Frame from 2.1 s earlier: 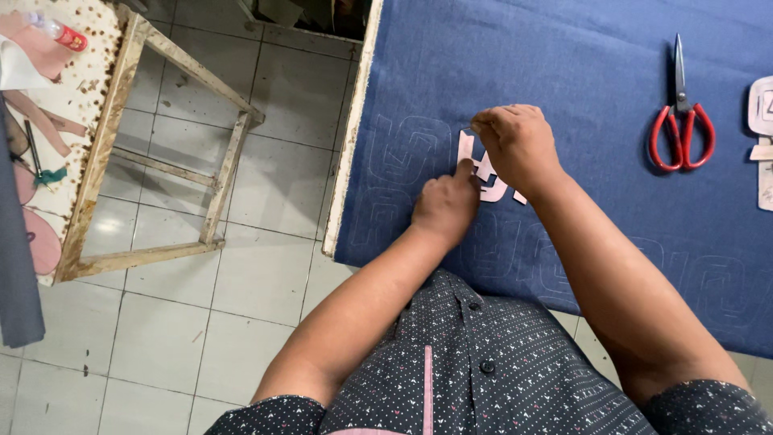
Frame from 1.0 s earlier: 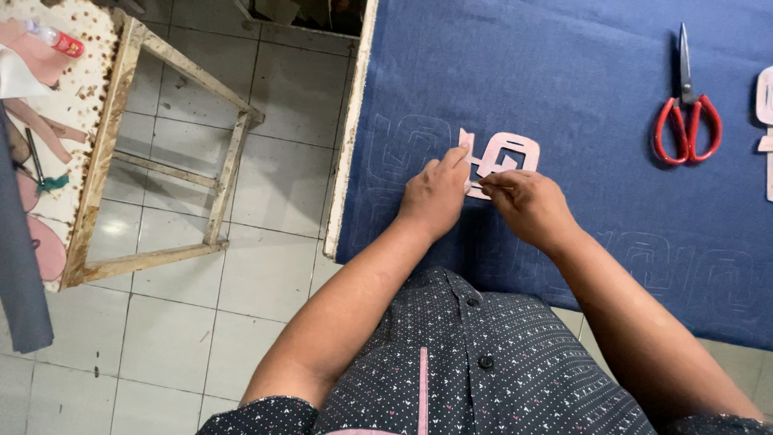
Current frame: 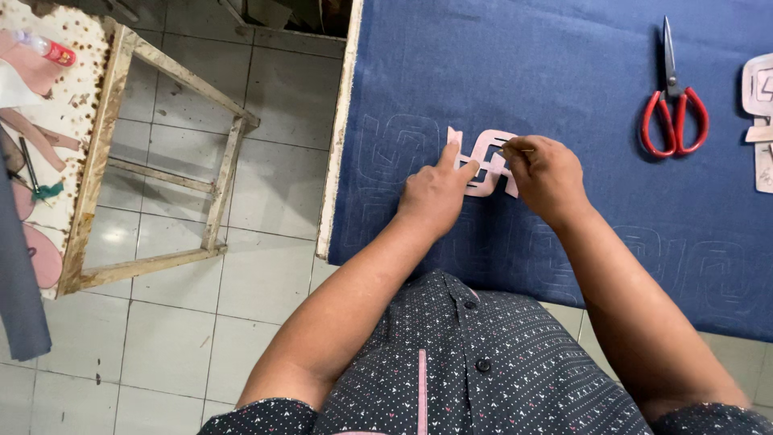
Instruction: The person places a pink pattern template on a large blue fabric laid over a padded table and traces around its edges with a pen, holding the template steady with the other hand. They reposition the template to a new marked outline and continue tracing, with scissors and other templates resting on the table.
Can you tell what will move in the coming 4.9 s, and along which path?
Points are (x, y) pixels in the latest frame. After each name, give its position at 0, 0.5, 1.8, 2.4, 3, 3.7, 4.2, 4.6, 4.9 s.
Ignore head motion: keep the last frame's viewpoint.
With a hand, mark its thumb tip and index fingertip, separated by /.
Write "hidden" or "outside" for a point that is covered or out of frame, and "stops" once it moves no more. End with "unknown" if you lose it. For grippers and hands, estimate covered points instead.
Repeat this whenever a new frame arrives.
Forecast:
small marking pen: (512, 149) (510, 171) (472, 161) (475, 156) (494, 131) (524, 199) (510, 193) (520, 172) (521, 140)
left hand: (455, 183)/(474, 161) (452, 184)/(473, 163) (454, 185)/(457, 165) (449, 177)/(453, 172) (466, 186)/(484, 163) (467, 194)/(494, 173) (465, 193)/(491, 173) (461, 188)/(479, 169) (462, 185)/(476, 170)
right hand: (506, 151)/(510, 145) (512, 175)/(513, 170) (476, 166)/(477, 162) (480, 157)/(481, 155) (497, 132)/(495, 127) (525, 206)/(528, 200) (512, 199)/(514, 192) (519, 171)/(522, 168) (513, 143)/(516, 141)

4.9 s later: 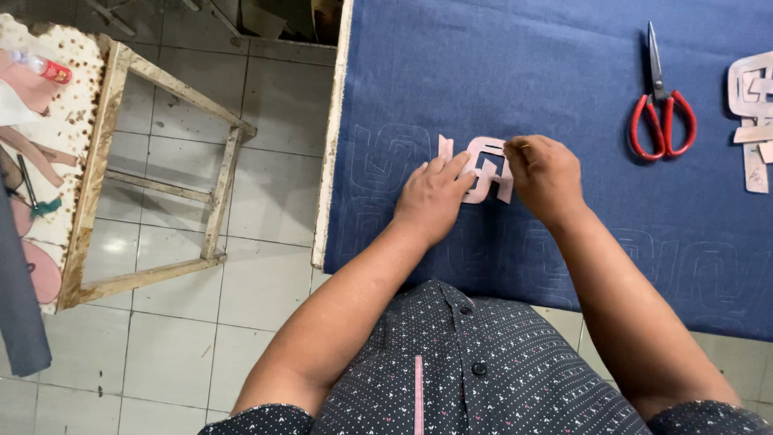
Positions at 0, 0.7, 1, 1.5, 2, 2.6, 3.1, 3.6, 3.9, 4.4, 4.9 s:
pink S-shaped pattern template: (481, 170) (478, 170) (479, 171) (479, 170) (479, 172) (475, 174) (518, 178) (529, 176) (536, 180) stops
small marking pen: (513, 145) (485, 178) (479, 185) (472, 191) (504, 154) (513, 134) (562, 178) (582, 191) (583, 207) stops
left hand: (456, 190)/(470, 175) (452, 187)/(467, 153) (452, 184)/(465, 152) (451, 194)/(463, 151) (450, 190)/(468, 168) (448, 190)/(462, 172) (426, 197)/(435, 168) (491, 208)/(488, 180) (497, 207)/(496, 181) (497, 203)/(497, 177) (497, 206)/(495, 186)
right hand: (506, 148)/(508, 145) (486, 183)/(486, 177) (479, 195)/(480, 188) (474, 197)/(475, 190) (503, 161)/(504, 154) (515, 141)/(508, 140) (545, 188)/(542, 194) (567, 210)/(576, 183) (572, 224)/(577, 195) stops

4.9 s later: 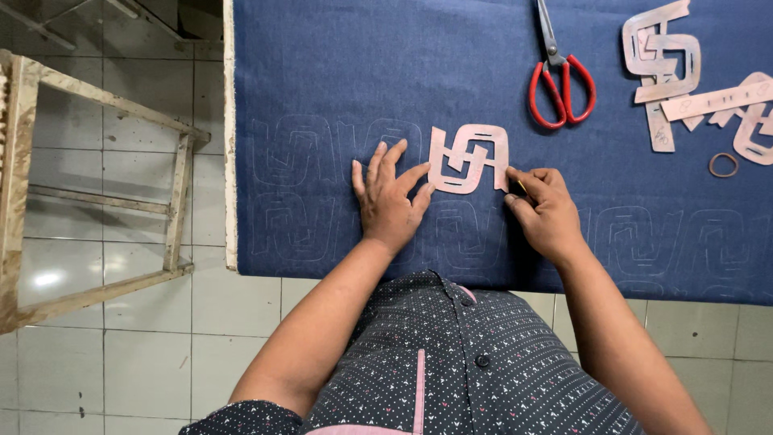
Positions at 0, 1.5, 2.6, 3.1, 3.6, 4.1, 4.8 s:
pink S-shaped pattern template: (469, 158) (473, 142) (462, 159) (464, 161) (473, 161) stops
small marking pen: (519, 185) (440, 167) (462, 130) (466, 154) (483, 164) (490, 141) (500, 162)
left hand: (431, 189)/(428, 169) (459, 207)/(452, 196) (441, 177)/(447, 163) (441, 182)/(444, 168) (436, 178)/(440, 174) (439, 180)/(459, 159) (438, 180)/(460, 161)
right hand: (510, 200)/(512, 171) (443, 163)/(441, 161) (462, 133)/(465, 130) (465, 157)/(467, 154) (485, 166)/(488, 163) (491, 144)/(497, 141) (501, 165)/(505, 161)

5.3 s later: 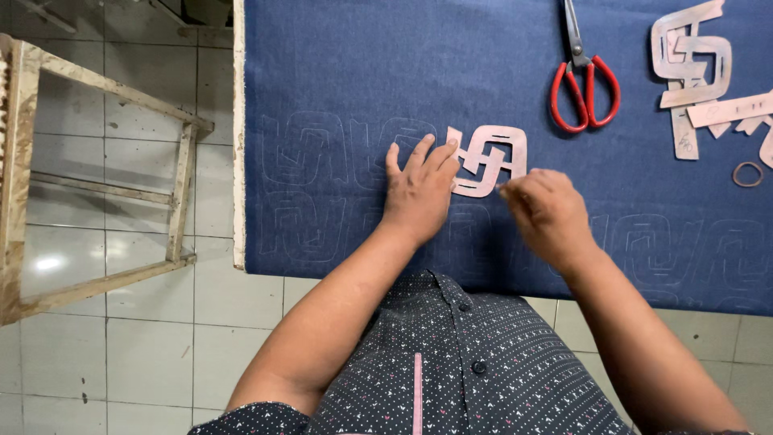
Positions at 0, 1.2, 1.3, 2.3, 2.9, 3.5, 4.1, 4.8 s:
small marking pen: (504, 188) (480, 155) (478, 151) (534, 149) (528, 199) (527, 174) (525, 137) (496, 162)
left hand: (450, 184)/(456, 162) (455, 184)/(455, 166) (456, 184)/(456, 162) (470, 192)/(488, 164) (462, 194)/(484, 166) (461, 194)/(482, 167) (461, 189)/(483, 169) (452, 181)/(469, 151)
right hand: (507, 195)/(509, 192) (480, 158)/(486, 151) (480, 155)/(486, 149) (533, 153)/(538, 151) (531, 203)/(535, 199) (524, 179)/(529, 173) (522, 141)/(527, 138) (497, 167)/(498, 161)

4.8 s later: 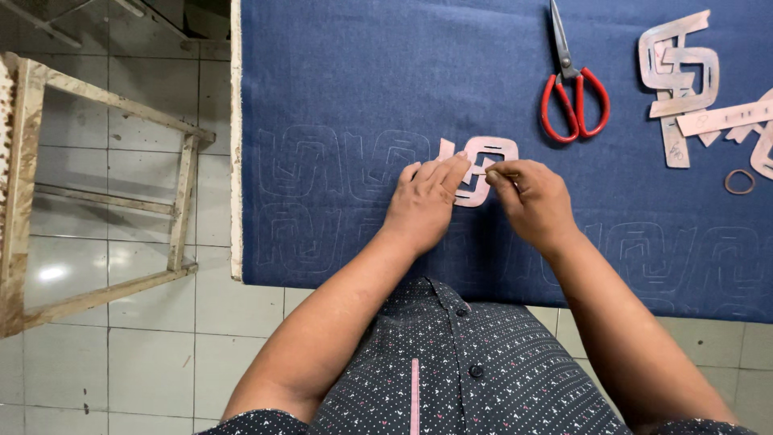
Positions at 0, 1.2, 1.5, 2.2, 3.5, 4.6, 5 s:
pink S-shaped pattern template: (478, 170) (481, 171) (481, 170) (477, 169) (537, 163) stops
small marking pen: (490, 170) (485, 197) (534, 154) hidden (590, 170) (597, 175) (597, 176)
red-handled scissors: (569, 74) (569, 74) (569, 74) (568, 71) (679, 20) stops
left hand: (448, 190)/(464, 160) (446, 193)/(467, 166) (443, 199)/(465, 171) (442, 197)/(461, 166) (497, 190)/(496, 162) (497, 190)/(497, 156) (498, 190)/(496, 165)
right hand: (492, 176)/(493, 170) (483, 201)/(489, 197) (518, 149)/(519, 144) (549, 135)/(555, 110) (573, 176)/(578, 153) (576, 191)/(579, 154) (576, 192)/(579, 156)

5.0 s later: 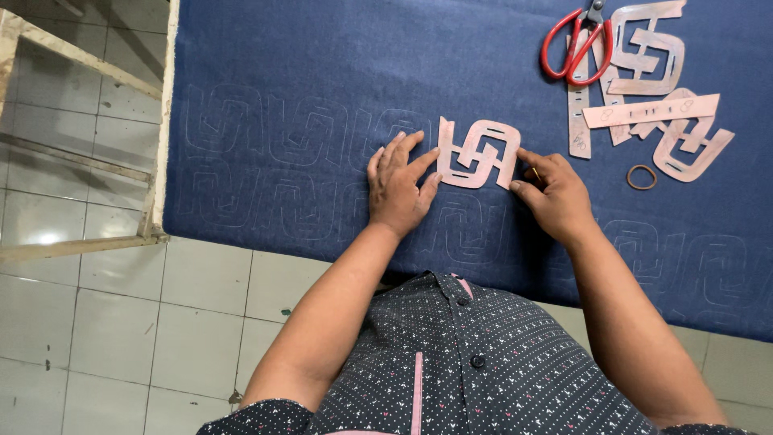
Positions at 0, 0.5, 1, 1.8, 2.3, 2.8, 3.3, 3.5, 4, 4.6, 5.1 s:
small marking pen: (534, 173) (532, 173) (479, 122) (455, 108) (475, 117) (474, 146) (494, 148) (509, 137) (506, 136) (526, 159) (488, 184)
left hand: (438, 178)/(437, 153) (440, 177)/(438, 152) (461, 185)/(443, 147) (461, 178)/(449, 153) (450, 167)/(451, 168) (447, 169)/(452, 157) (451, 163)/(452, 157) (458, 163)/(461, 152) (460, 167)/(471, 156) (448, 167)/(469, 154) (446, 172)/(454, 150)
right hand: (513, 187)/(519, 152) (513, 188)/(518, 153) (483, 129)/(481, 124) (459, 104)/(458, 106) (472, 117)/(477, 116) (476, 149)/(474, 143) (492, 155)/(496, 152) (500, 147)/(504, 141) (505, 143)/(507, 137) (515, 163)/(517, 158) (486, 190)/(487, 188)

